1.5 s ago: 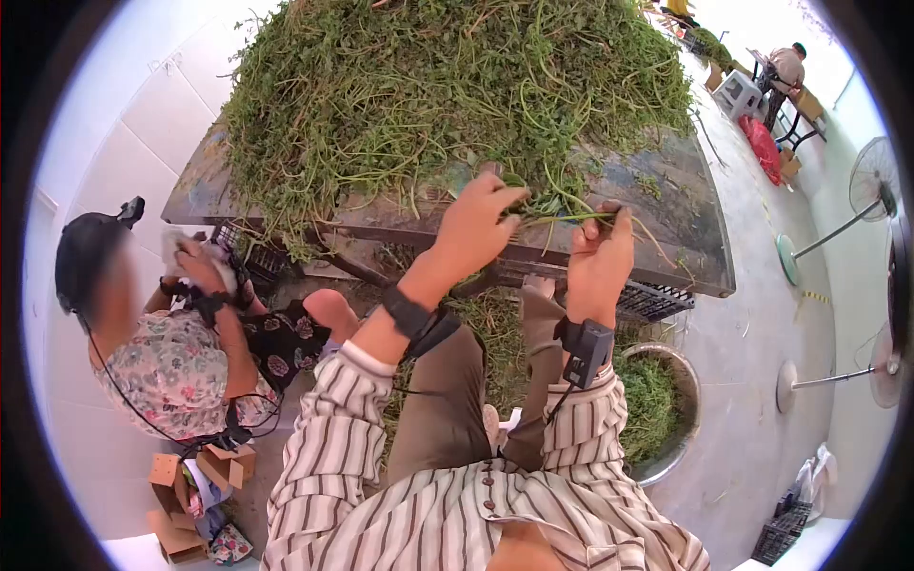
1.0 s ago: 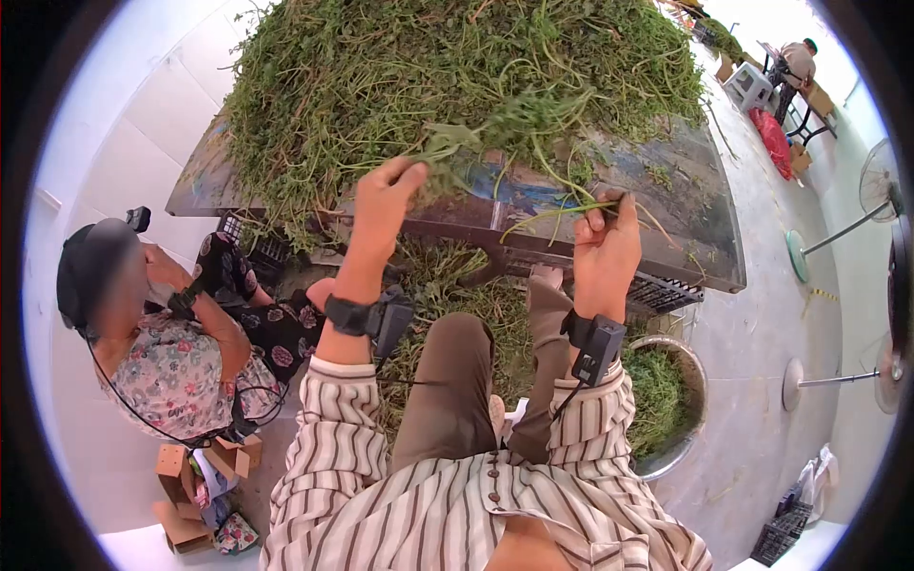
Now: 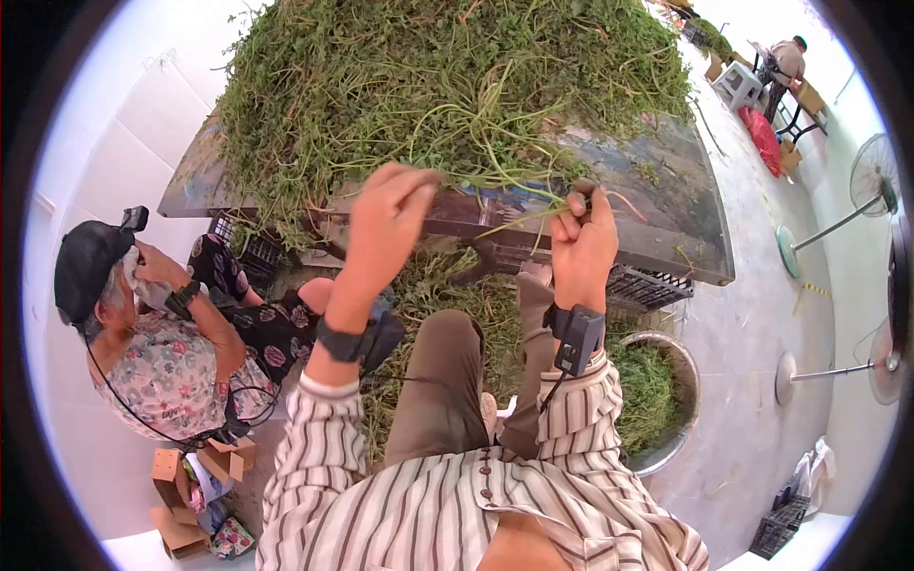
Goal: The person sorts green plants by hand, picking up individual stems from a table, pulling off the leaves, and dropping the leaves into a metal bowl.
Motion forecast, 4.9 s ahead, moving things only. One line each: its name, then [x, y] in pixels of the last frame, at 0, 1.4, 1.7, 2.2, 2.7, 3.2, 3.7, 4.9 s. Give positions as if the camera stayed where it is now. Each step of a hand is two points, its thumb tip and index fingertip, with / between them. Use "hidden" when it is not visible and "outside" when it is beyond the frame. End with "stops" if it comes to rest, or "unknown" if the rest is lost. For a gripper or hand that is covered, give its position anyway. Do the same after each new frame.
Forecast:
bunch of green stems: [574, 204] [569, 200] [565, 200] [503, 203] [474, 216] [450, 230] [446, 243] [462, 230]
long leafy green stem: hidden outside outside [186, 155] [360, 240] hidden hidden hidden
left hand: [428, 194]/[432, 174] outside outside [140, 159]/[154, 140] [348, 241]/[365, 239] [400, 264]/[401, 251] [401, 276]/[398, 269] [430, 270]/[432, 263]
right hand: [602, 190]/[584, 189] [596, 187]/[579, 184] [593, 186]/[575, 185] [535, 177]/[503, 182] [458, 216]/[445, 218] [426, 242]/[418, 243] [421, 249]/[420, 264] [486, 207]/[474, 225]

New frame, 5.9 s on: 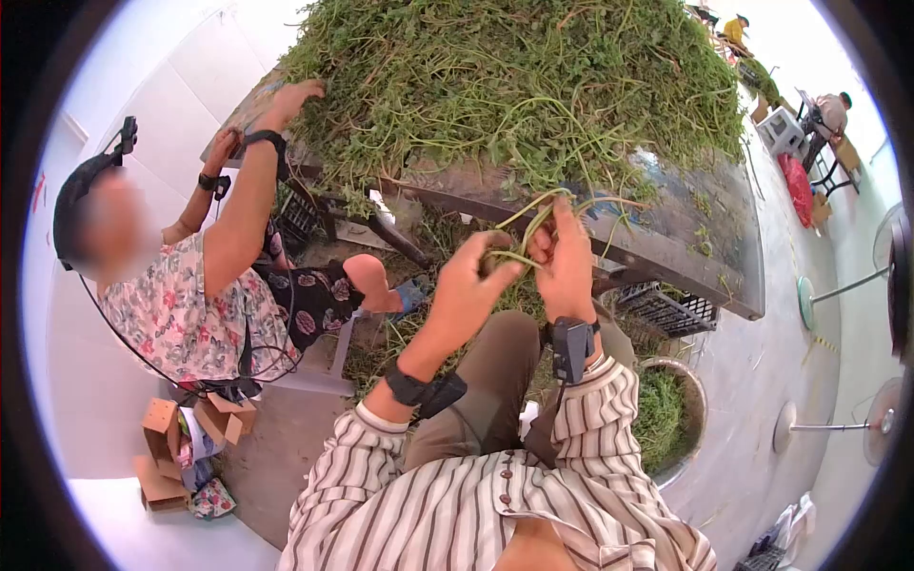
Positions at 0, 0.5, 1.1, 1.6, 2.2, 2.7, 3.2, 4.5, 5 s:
bunch of green stems: [540, 217] [520, 236] [555, 228] [539, 228] [501, 223] [484, 219] [492, 217] [543, 219] [533, 210]
left hand: [502, 258]/[497, 244] [461, 295]/[456, 293] [399, 260]/[407, 274] [519, 261]/[515, 251] [412, 237]/[420, 251] [456, 216]/[465, 222] [477, 245]/[474, 242] [437, 268]/[435, 273] [388, 348]/[379, 345]
right hand: [561, 202]/[546, 212] [553, 209]/[546, 217] [584, 200]/[569, 205] [563, 200]/[551, 206] [517, 198]/[501, 200] [464, 242]/[464, 200] [470, 234]/[473, 223] [543, 195]/[533, 213] [524, 203]/[517, 224]

